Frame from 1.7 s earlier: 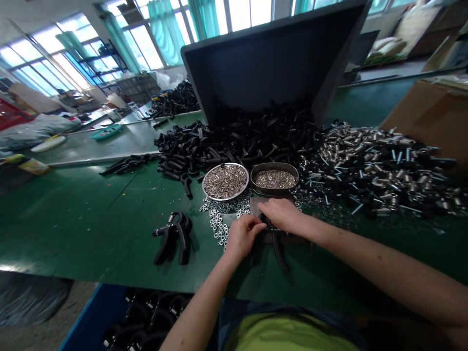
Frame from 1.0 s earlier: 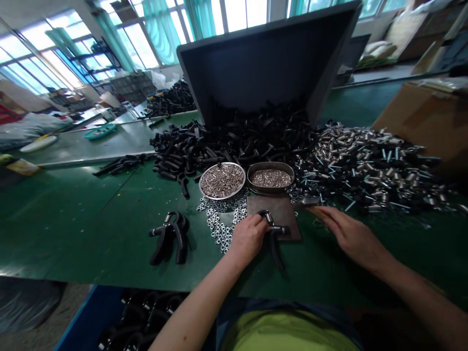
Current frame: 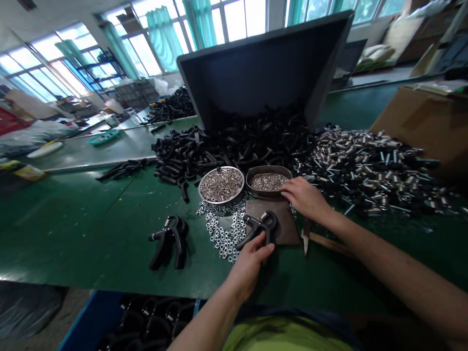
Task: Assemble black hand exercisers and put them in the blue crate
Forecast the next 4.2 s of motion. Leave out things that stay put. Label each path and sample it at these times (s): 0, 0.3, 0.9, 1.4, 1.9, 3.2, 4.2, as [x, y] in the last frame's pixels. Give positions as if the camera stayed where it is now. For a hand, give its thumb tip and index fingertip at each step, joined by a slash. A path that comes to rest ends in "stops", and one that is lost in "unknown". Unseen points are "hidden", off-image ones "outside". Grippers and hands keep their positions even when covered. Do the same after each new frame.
wooden-handled hammer: [344, 250] [344, 250] [344, 250] [344, 250] [344, 250] [302, 202] [287, 230]
black hand exerciser: [261, 229] [268, 227] [266, 234] [266, 234] [269, 233] [272, 231] [267, 232]
left hand: [274, 245]/[271, 231] [274, 240]/[271, 223] [262, 185]/[261, 182] [261, 186]/[262, 185] [264, 222]/[261, 221] [271, 228]/[266, 224] [261, 238]/[257, 234]
right hand: [282, 192]/[280, 192] [265, 185]/[267, 184] [276, 184]/[271, 182] [270, 208]/[270, 210] [269, 210]/[267, 210] [307, 209]/[296, 197] [302, 236]/[288, 223]

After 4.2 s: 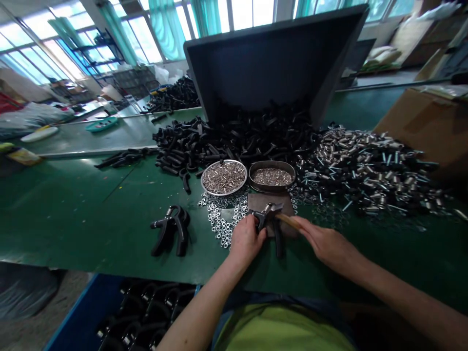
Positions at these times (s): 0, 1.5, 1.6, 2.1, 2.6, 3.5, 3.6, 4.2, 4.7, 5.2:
wooden-handled hammer: [291, 222] [357, 246] stops
black hand exerciser: [269, 225] [172, 226] stops
black T-shaped exerciser handle: hidden [303, 145] [299, 171] [265, 209] [216, 217] [224, 211] [221, 207] [240, 219] [241, 219] [247, 213]
silver coil spring: hidden hidden hidden hidden [337, 170] [293, 222] [290, 223] [269, 222] [268, 219] [277, 203]
left hand: [264, 229]/[260, 225] [273, 197]/[271, 188] [286, 199]/[280, 179] [281, 214]/[269, 211] [218, 220]/[219, 219] [223, 213]/[222, 209] [226, 210]/[224, 208] [258, 223]/[253, 217] [260, 226]/[256, 221] [262, 210]/[258, 207]
right hand: [306, 229]/[293, 216] [319, 147]/[307, 148] [319, 165]/[305, 169] [324, 179]/[326, 175] [334, 171]/[333, 167] [289, 225]/[286, 221] [286, 227]/[284, 221] [263, 226]/[264, 221] [263, 217]/[263, 214] [270, 204]/[271, 200]

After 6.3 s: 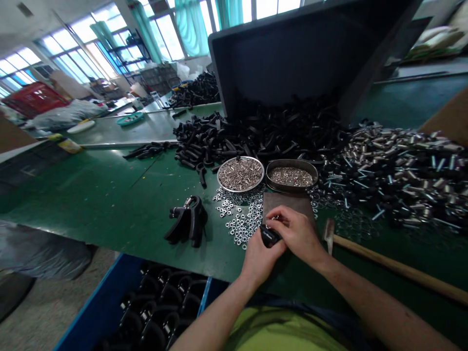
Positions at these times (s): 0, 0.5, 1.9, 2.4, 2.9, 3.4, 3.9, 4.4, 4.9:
black T-shaped exerciser handle: [269, 238] [244, 246] [281, 241] [277, 238] [273, 230] [271, 222] [280, 223] stops
silver coil spring: [274, 219] [241, 219] [280, 218] [268, 215] [264, 208] [272, 209] [279, 209] [285, 210] [283, 216]
adjusting screw with black knob: hidden hidden [334, 164] [306, 215] [285, 224] [284, 221] hidden hidden hidden
left hand: [283, 236]/[276, 233] [249, 225]/[255, 234] [274, 215]/[292, 233] [272, 215]/[277, 224] [272, 216]/[272, 221] unknown
right hand: [269, 222]/[268, 222] [315, 198]/[313, 201] [343, 168]/[335, 170] [318, 216]/[309, 211] [286, 226]/[280, 215] [284, 212]/[281, 218] [250, 175]/[249, 177] [258, 178]/[255, 176] [287, 213]/[282, 213]

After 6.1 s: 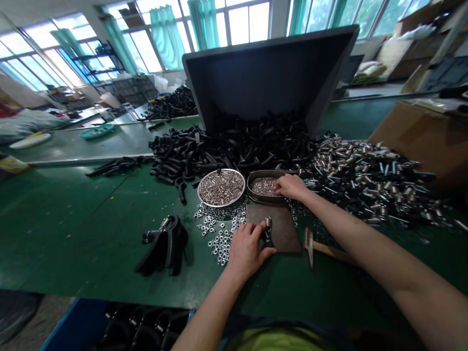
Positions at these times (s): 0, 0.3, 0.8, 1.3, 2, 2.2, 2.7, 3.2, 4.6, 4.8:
wooden-handled hammer: [342, 256] [342, 256] [342, 256] [342, 256] [307, 225] [302, 224] [344, 253] [370, 262] stops
black T-shaped exerciser handle: [266, 236] [254, 230] [260, 244] [269, 241] [267, 239] [267, 239] [266, 235] [293, 248] [294, 271] [283, 271]
black hooked exerciser handle: [181, 192] [181, 192] [181, 192] [181, 192] [181, 192] [181, 192] [181, 192] [181, 192] [259, 239] [255, 236]
silver coil spring: [268, 223] [267, 223] [262, 218] [273, 224] [273, 227] [274, 227] [272, 225] [280, 220] [281, 231] [276, 229]
left hand: [275, 250]/[265, 224] [267, 232]/[258, 220] [250, 221]/[261, 228] [279, 254]/[270, 229] [278, 255]/[265, 233] [278, 255]/[265, 233] [278, 248]/[262, 229] [246, 218]/[244, 210] [306, 279]/[280, 240] [293, 266]/[275, 240]
right hand: [276, 192]/[277, 192] [280, 191]/[276, 189] [271, 225]/[270, 230] [278, 230]/[280, 229] [310, 230]/[296, 221] [306, 229]/[292, 220] [322, 243]/[316, 230] [285, 230]/[282, 229] [290, 247]/[282, 251] [289, 249]/[279, 246]

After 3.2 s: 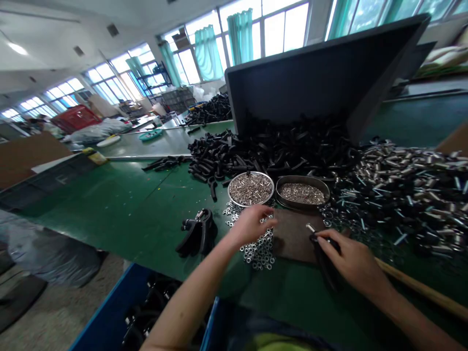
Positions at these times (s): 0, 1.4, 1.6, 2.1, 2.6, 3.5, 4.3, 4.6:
black T-shaped exerciser handle: [325, 261] [327, 283] [314, 281] [302, 274] [298, 271] [306, 285] [296, 258] [296, 258]
black hooked exerciser handle: [212, 189] [291, 243] [285, 239] [279, 240] [272, 244] [281, 260] [275, 245] [275, 245]
silver coil spring: [311, 229] [313, 239] [308, 236] [300, 238] [289, 237] [300, 250] [293, 229] [293, 229]
left hand: [275, 220]/[273, 213] [344, 291]/[313, 247] [328, 276]/[307, 247] [317, 271]/[281, 220] [306, 269]/[276, 223] [310, 287]/[288, 237] [252, 195]/[251, 196] [250, 190]/[249, 191]
right hand: [318, 239]/[313, 238] [326, 255]/[316, 258] [324, 257]/[313, 253] [316, 251]/[310, 244] [311, 246]/[303, 246] [294, 251]/[295, 254] [258, 193]/[262, 195] [256, 192]/[258, 192]

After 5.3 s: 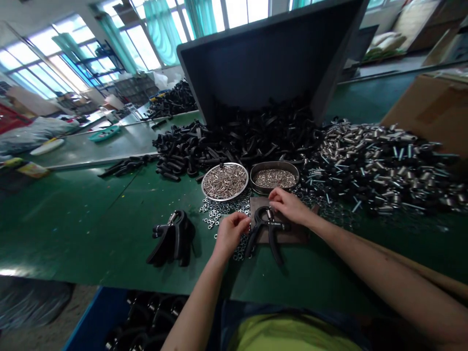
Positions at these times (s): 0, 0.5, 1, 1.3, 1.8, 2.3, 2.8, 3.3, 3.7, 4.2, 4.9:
wooden-handled hammer: [377, 248] [377, 248] [348, 224] [321, 226] [377, 253] [347, 232] [347, 232] [347, 232] [347, 232] [347, 232] [339, 221]
black T-shaped exerciser handle: [274, 243] [274, 242] [275, 241] [274, 241] [252, 228] [259, 231] stops
black hooked exerciser handle: [254, 232] [260, 219] [260, 215] [259, 218] [271, 235] [279, 235] stops
left hand: [252, 219]/[251, 223] [263, 218]/[263, 220] [266, 228]/[268, 224] [260, 233]/[268, 220] [271, 232]/[273, 228] [265, 207]/[266, 200] [270, 183]/[271, 180] [269, 187]/[270, 185] [257, 218]/[253, 217] [271, 222]/[270, 221] [272, 223]/[269, 217]
right hand: [272, 202]/[269, 200] [282, 212]/[281, 207] [325, 218]/[318, 211] [293, 213]/[283, 205] [331, 229]/[323, 218] [283, 186]/[283, 183] [287, 175]/[281, 176] [280, 207]/[280, 206] [274, 209]/[275, 209] [275, 209]/[272, 209] [343, 222]/[334, 215]

